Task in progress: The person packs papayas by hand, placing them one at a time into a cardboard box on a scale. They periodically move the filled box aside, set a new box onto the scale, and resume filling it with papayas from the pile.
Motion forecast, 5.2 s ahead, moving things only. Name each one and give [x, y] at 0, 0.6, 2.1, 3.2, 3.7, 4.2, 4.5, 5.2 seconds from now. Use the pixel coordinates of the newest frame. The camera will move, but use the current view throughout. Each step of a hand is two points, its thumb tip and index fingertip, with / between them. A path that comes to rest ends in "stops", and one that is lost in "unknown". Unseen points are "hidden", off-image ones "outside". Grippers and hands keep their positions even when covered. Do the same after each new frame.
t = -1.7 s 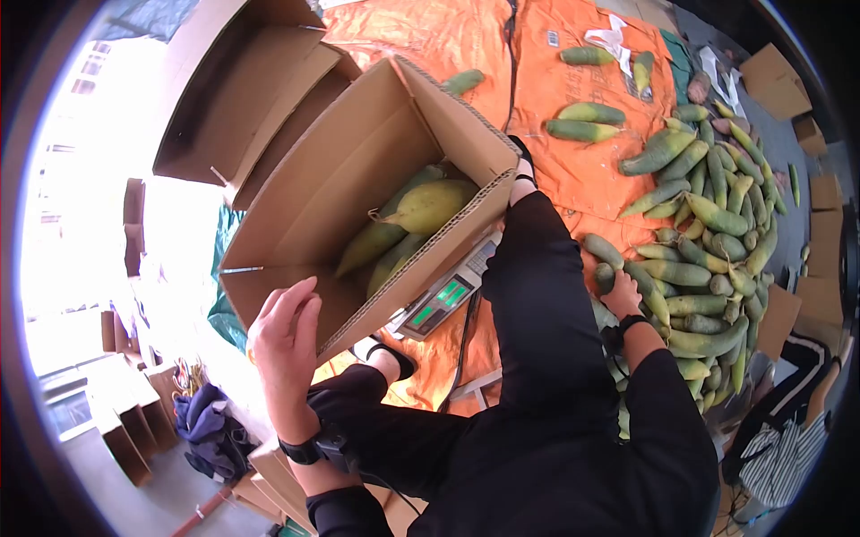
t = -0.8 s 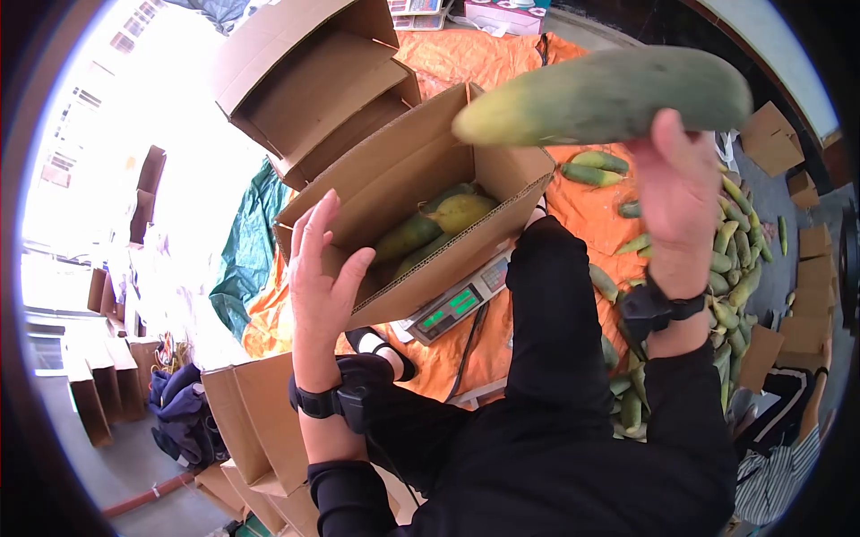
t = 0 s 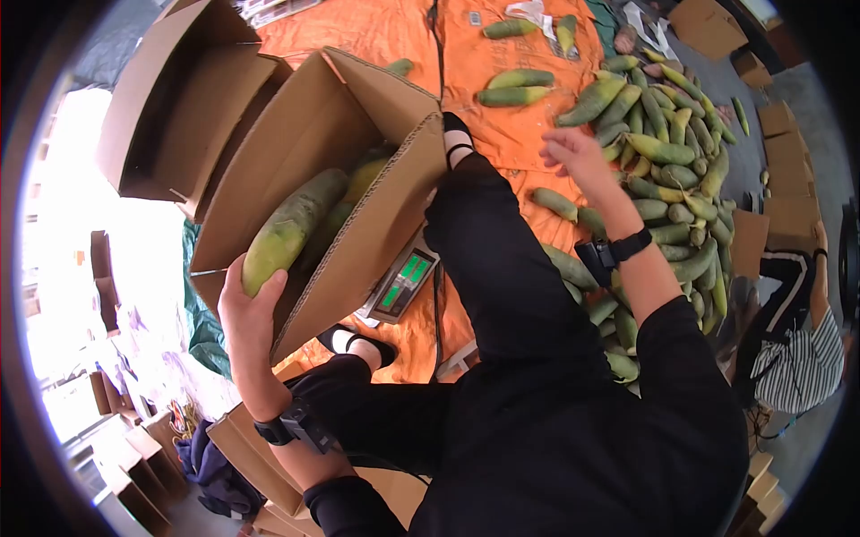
large dark green papaya: [293, 228] [331, 244] stops
long green-yellow papaya: hidden hidden [615, 33] [294, 223] [320, 196] stops
left hand: [277, 273]/[255, 252] [265, 266]/[255, 245] [245, 273]/[219, 242] [248, 264]/[237, 256] [205, 277]/[198, 262] [239, 307]/[236, 294] [240, 306]/[238, 296] [235, 311]/[233, 296]
right hand: [549, 146]/[543, 141] [547, 251]/[550, 230] [660, 38]/[678, 14] [497, 104]/[482, 96] [548, 155]/[541, 148] [556, 179]/[551, 173] [548, 184]/[543, 177] [565, 189]/[564, 184]

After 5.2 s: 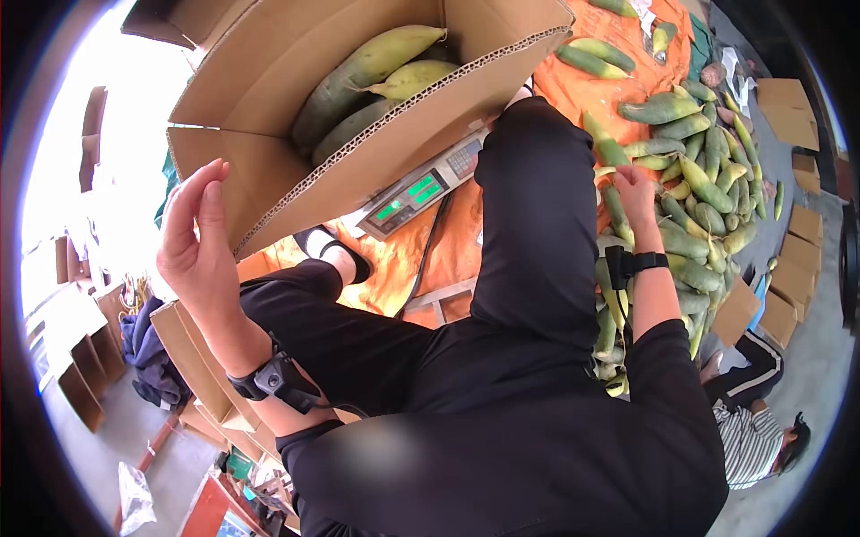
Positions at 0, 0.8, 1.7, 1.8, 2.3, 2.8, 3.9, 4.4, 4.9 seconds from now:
curved papaya with thin tail: hidden hidden [662, 67] [695, 6] [319, 122] [355, 141] stops
empty cardboard box: [195, 360] [195, 360] [195, 360] [195, 360] [195, 360] [210, 357] [205, 147] stops
empty cardboard box: [222, 486] [222, 486] [222, 486] [222, 486] [222, 486] [222, 486] [222, 486] [249, 458] [269, 435]
open cardboard box: hidden hidden [224, 437] [224, 437] [224, 437] [224, 437] [224, 437] [221, 428] [229, 418]
left hand: [209, 186]/[213, 165] [215, 183]/[215, 171] [213, 192]/[210, 174] [215, 192]/[214, 174] [126, 262]/[121, 247] [239, 381]/[215, 382] [199, 244]/[199, 240] [252, 430]/[235, 439] [254, 429]/[253, 425]
right hand: [614, 179]/[615, 174] [556, 133]/[557, 134] [650, 81]/[668, 61] [680, 34]/[703, 7] [376, 76]/[311, 61] [383, 68]/[379, 60] [401, 53]/[398, 53] [417, 36]/[413, 31] [397, 52]/[401, 54]

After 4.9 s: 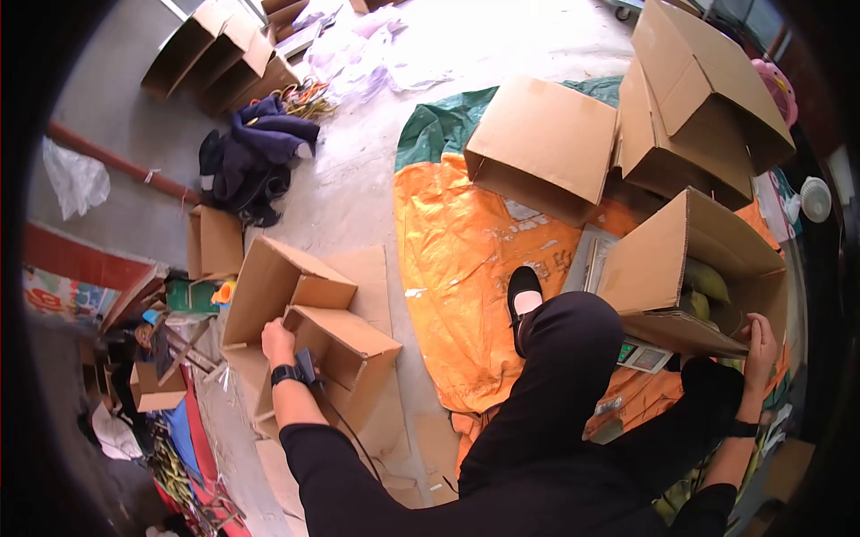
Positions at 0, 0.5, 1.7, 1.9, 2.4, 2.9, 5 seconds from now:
cardboard box of papayas: [692, 279] [692, 279] [692, 279] [692, 279] [707, 289] [699, 282] [378, 443]
empty cardboard box: [336, 369] [352, 354] [505, 140] [504, 141] [522, 139] stops
open cardboard box: [279, 293] [307, 257] [597, 42] [601, 42] [603, 34] stops
left hand: [283, 329]/[284, 324] [314, 311]/[310, 303] [591, 105]/[603, 88] [599, 107]/[609, 91] [711, 248]/[693, 207] [676, 256]/[652, 258] [284, 438]/[273, 434]
right hand: [757, 321]/[751, 318] [760, 323]/[755, 318] [762, 320]/[757, 315] [761, 320]/[758, 315] [768, 323]/[767, 319] [774, 312]/[773, 322] [650, 275]/[639, 269]

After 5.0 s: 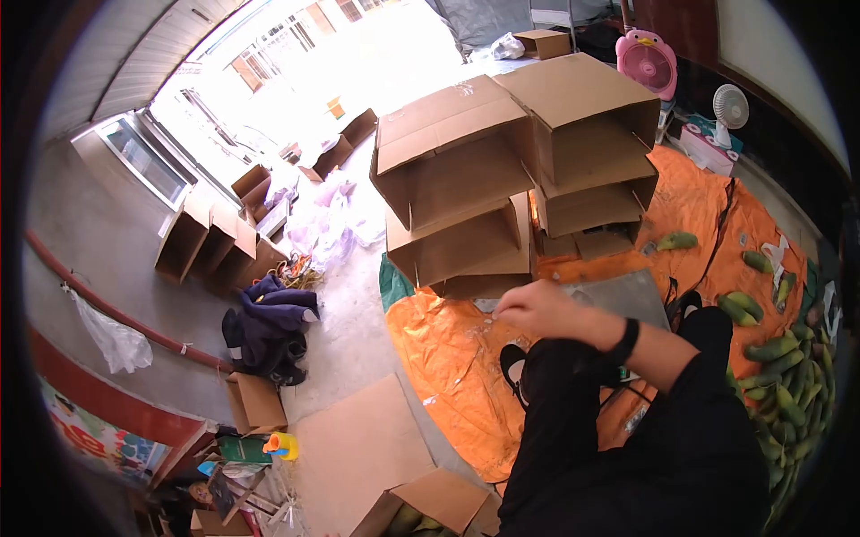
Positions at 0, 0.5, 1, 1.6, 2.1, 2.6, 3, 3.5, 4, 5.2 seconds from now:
small pale green papaya: hidden hidden hidden hidden hidden [743, 373] [743, 373] [743, 373] [720, 371] [708, 230]
open cardboard box: [453, 150] [453, 150] [459, 144] [448, 139] [593, 219] [607, 271] [607, 284] [601, 281] stops
left hand: [340, 521]/[331, 523] [426, 249]/[436, 243] [451, 124]/[453, 140] [446, 177]/[445, 166] [599, 270]/[599, 263] [639, 303]/[635, 297] [642, 308]/[640, 303] [650, 299]/[649, 288] [656, 301]/[652, 287] [654, 277]/[653, 235]
right hand: [524, 298]/[521, 299] [635, 303]/[634, 300] [643, 308]/[638, 300] [643, 313]/[639, 303] [641, 336]/[636, 324] [628, 373]/[624, 369] [661, 350]/[650, 336] [735, 354]/[734, 356] [710, 390]/[714, 384] [681, 254]/[688, 225]

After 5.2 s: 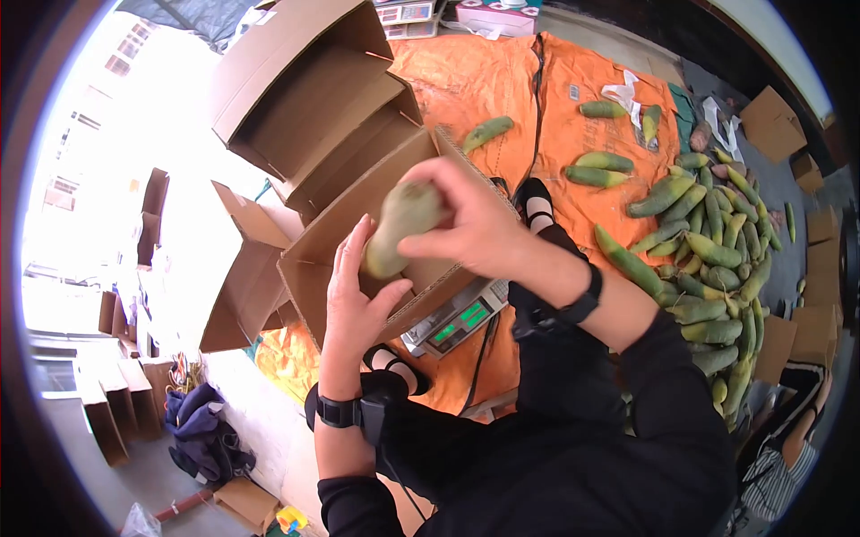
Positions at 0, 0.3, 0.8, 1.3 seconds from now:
small pale green papaya: [403, 226] [397, 266] [420, 284] hidden
left hand: [401, 277]/[370, 224] [393, 297]/[376, 264] [400, 306]/[405, 279] [389, 285]/[389, 262]
right hand: [409, 247]/[409, 186] [456, 218]/[447, 192] [590, 297]/[591, 288] [599, 344]/[597, 334]

